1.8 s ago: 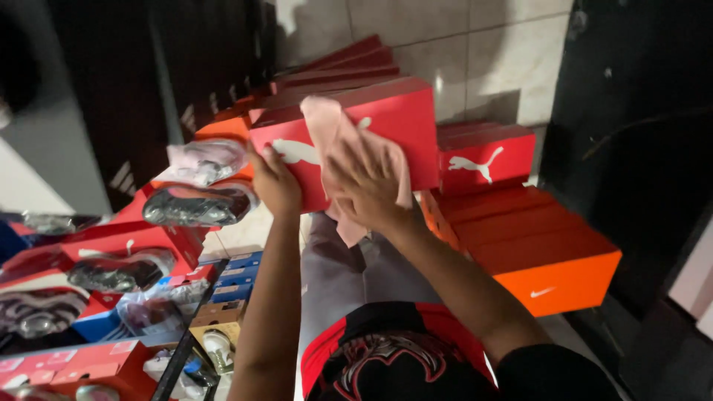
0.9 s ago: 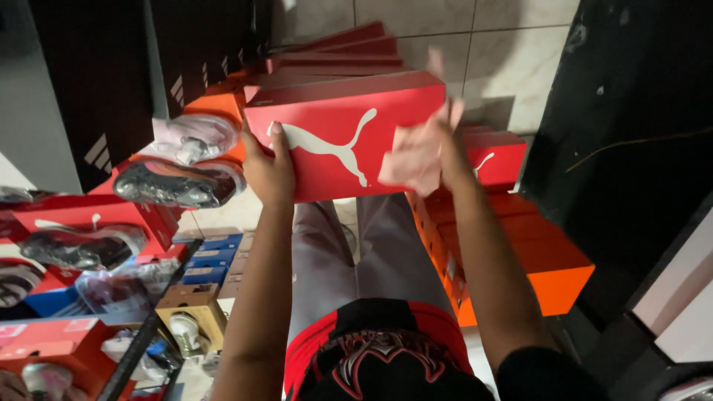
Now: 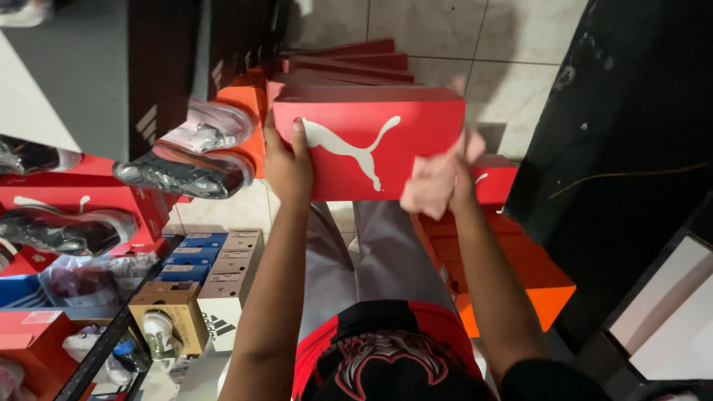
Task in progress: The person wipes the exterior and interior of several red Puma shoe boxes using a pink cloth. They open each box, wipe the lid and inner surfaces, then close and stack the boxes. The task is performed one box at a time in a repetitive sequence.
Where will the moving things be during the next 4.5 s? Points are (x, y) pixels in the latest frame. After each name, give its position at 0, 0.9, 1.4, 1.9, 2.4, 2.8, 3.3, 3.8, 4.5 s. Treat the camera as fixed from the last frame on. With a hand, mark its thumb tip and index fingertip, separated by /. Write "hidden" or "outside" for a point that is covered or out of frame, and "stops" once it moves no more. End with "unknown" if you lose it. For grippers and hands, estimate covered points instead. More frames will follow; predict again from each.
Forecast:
pink cloth: (440, 176) (424, 205) (332, 209) (370, 202) (357, 242) (345, 136) (297, 115) (288, 104) (219, 248)
red Puma shoe box: (368, 145) (376, 142) (379, 140) (373, 137) (373, 144) (375, 154) (371, 148) (366, 145) (344, 166)
left hand: (298, 122)/(271, 110) (312, 122)/(281, 108) (313, 122)/(284, 112) (302, 127)/(275, 113) (308, 125)/(281, 109) (287, 136)/(277, 110) (305, 122)/(293, 100) (285, 114)/(281, 80) (214, 223)/(233, 208)
right hand: (453, 161)/(430, 174) (415, 165)/(387, 165) (451, 197)/(428, 146) (436, 191)/(441, 149) (418, 190)/(437, 159) (337, 168)/(338, 133) (374, 138)/(412, 94) (370, 135)/(404, 95) (420, 127)/(413, 93)

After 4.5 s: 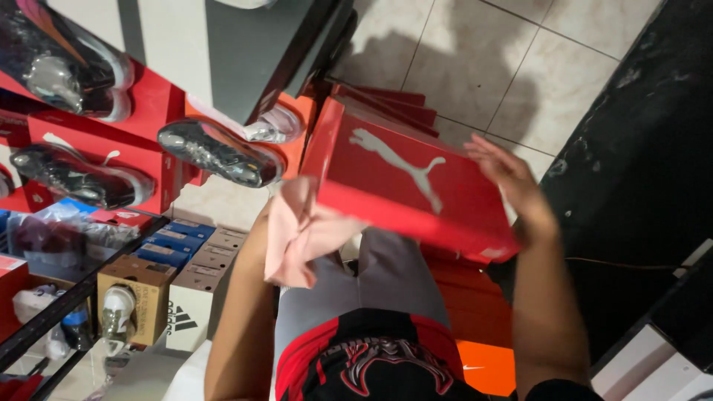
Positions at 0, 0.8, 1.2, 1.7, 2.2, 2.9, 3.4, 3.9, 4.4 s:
pink cloth: (301, 228) (396, 64) (484, 144) (470, 142) (456, 142) (445, 127) (459, 148) (463, 133) (396, 84)
red Puma shoe box: (414, 184) (440, 155) (411, 144) (393, 143) (386, 153) (396, 152) (394, 157) (400, 147) (416, 145)
left hand: (304, 205)/(319, 196) (413, 100)/(418, 65) (494, 169)/(513, 144) (494, 169)/(504, 142) (476, 156)/(489, 141) (453, 143)/(462, 121) (485, 163)/(494, 148) (479, 157)/(483, 133) (419, 94)/(427, 75)
right hand: (479, 166)/(476, 136) (503, 193)/(515, 149) (486, 196)/(500, 152) (475, 194)/(483, 151) (471, 196)/(475, 152) (479, 197)/(481, 153) (478, 194)/(483, 148) (478, 191)/(488, 144) (484, 188)/(497, 143)

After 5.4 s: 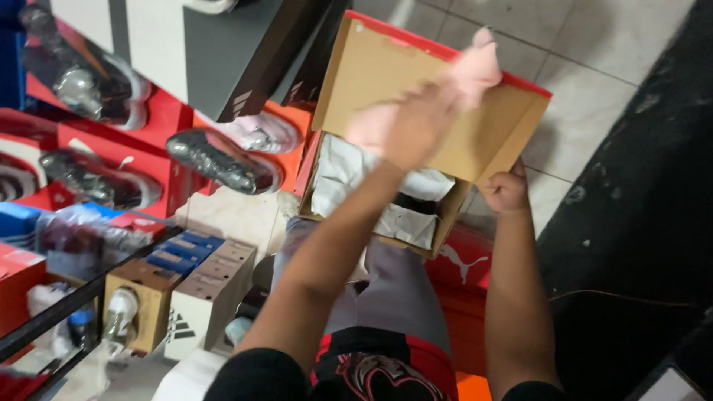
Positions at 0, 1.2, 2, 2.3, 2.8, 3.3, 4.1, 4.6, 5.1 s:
pink cloth: (429, 98) (349, 221) (518, 273) (507, 260) (520, 246) (509, 238) (519, 256) (436, 289) (301, 270)
red Puma shoe box: (407, 139) (430, 171) (575, 248) (559, 237) (565, 236) (561, 243) (540, 250) stops
left hand: (437, 109)/(448, 93) (361, 215)/(360, 202) (533, 250)/(531, 247) (532, 244)/(522, 242) (551, 244)/(538, 219) (546, 246)/(540, 206) (553, 250)/(547, 234) (438, 270)/(436, 250) (287, 249)/(289, 243)
right hand: (486, 184)/(495, 141) (503, 183)/(530, 171) (695, 250)/(689, 242) (666, 223)/(659, 230) (660, 218)/(673, 220) (629, 224)/(659, 235) (657, 218)/(697, 233) (472, 253)/(471, 241) (333, 250)/(331, 247)

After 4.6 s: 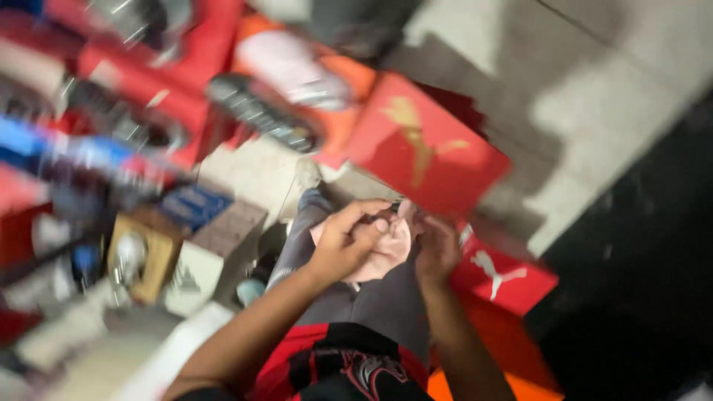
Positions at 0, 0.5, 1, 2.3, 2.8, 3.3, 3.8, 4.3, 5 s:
pink cloth: (377, 243) (254, 193) (300, 163) (314, 168) (234, 184) (148, 208) (322, 154) (353, 106) (669, 131)
red Puma shoe box: hidden (280, 102) (280, 102) (314, 135) (237, 148) (183, 183) (409, 180) (462, 110) outside
left hand: (386, 225)/(391, 205) (245, 165)/(250, 160) (319, 143)/(320, 134) (326, 143)/(322, 139) (245, 149)/(249, 150) (147, 153)/(167, 157) (343, 93)/(342, 104) (369, 52)/(360, 24) (689, 55)/(681, 82)
right hand: (426, 227)/(429, 215) (294, 184)/(292, 180) (358, 146)/(357, 127) (375, 148)/(388, 150) (320, 167)/(342, 154) (348, 183)/(381, 159) (479, 217)/(522, 208) (502, 184)/(556, 167) outside

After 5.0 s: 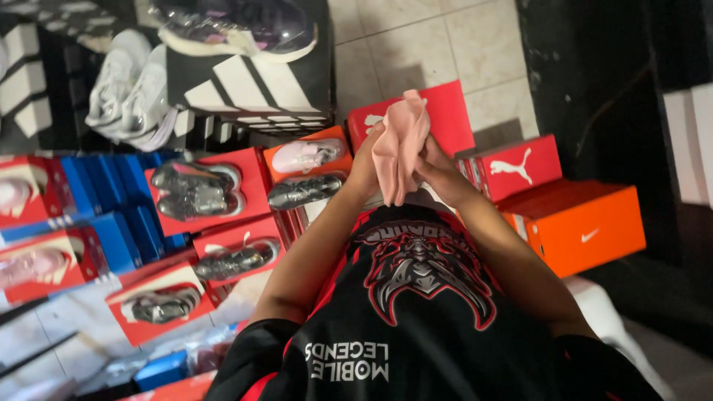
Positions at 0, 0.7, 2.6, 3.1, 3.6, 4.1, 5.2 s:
pink cloth: (401, 145) (442, 109) (420, 91) (371, 119) (345, 111) (392, 101) (410, 133)
red Puma shoe box: (414, 125) (417, 135) (415, 138) (411, 145) (418, 145) (416, 137) (434, 106)
left hand: (384, 128)/(397, 125) (369, 135)/(364, 132) (362, 145)/(348, 141) (358, 154)/(344, 149) (361, 155)/(348, 151) (361, 145)/(347, 135) (365, 121)/(366, 123)
right hand: (415, 159)/(410, 127) (428, 127)/(433, 122) (413, 95)/(425, 99) (402, 84)/(374, 104) (335, 121)/(337, 124) (392, 120)/(388, 114) (400, 142)/(397, 129)

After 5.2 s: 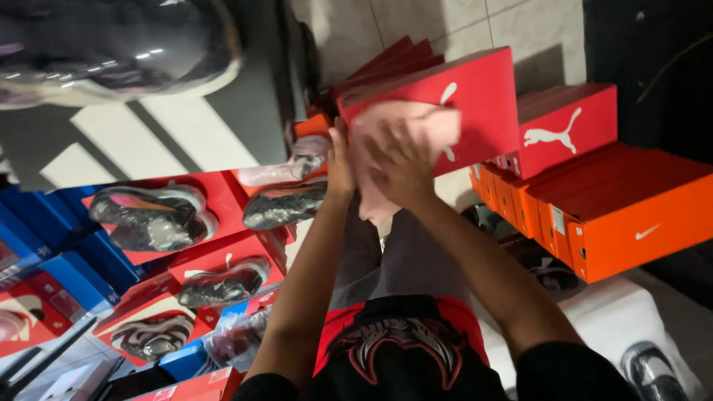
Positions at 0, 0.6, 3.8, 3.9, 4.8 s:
pink cloth: (396, 145) (491, 102) (445, 174) (430, 182) (359, 161)
red Puma shoe box: (432, 117) (401, 127) (489, 106) (490, 101) (411, 133)
left hand: (332, 131)/(340, 119) (340, 125)/(317, 116) (474, 73)/(453, 79) (473, 69)/(452, 76) (361, 188)/(350, 169)
right hand: (380, 156)/(378, 137) (440, 123)/(456, 92) (459, 175)/(461, 173) (426, 174)/(427, 178) (399, 197)/(386, 160)

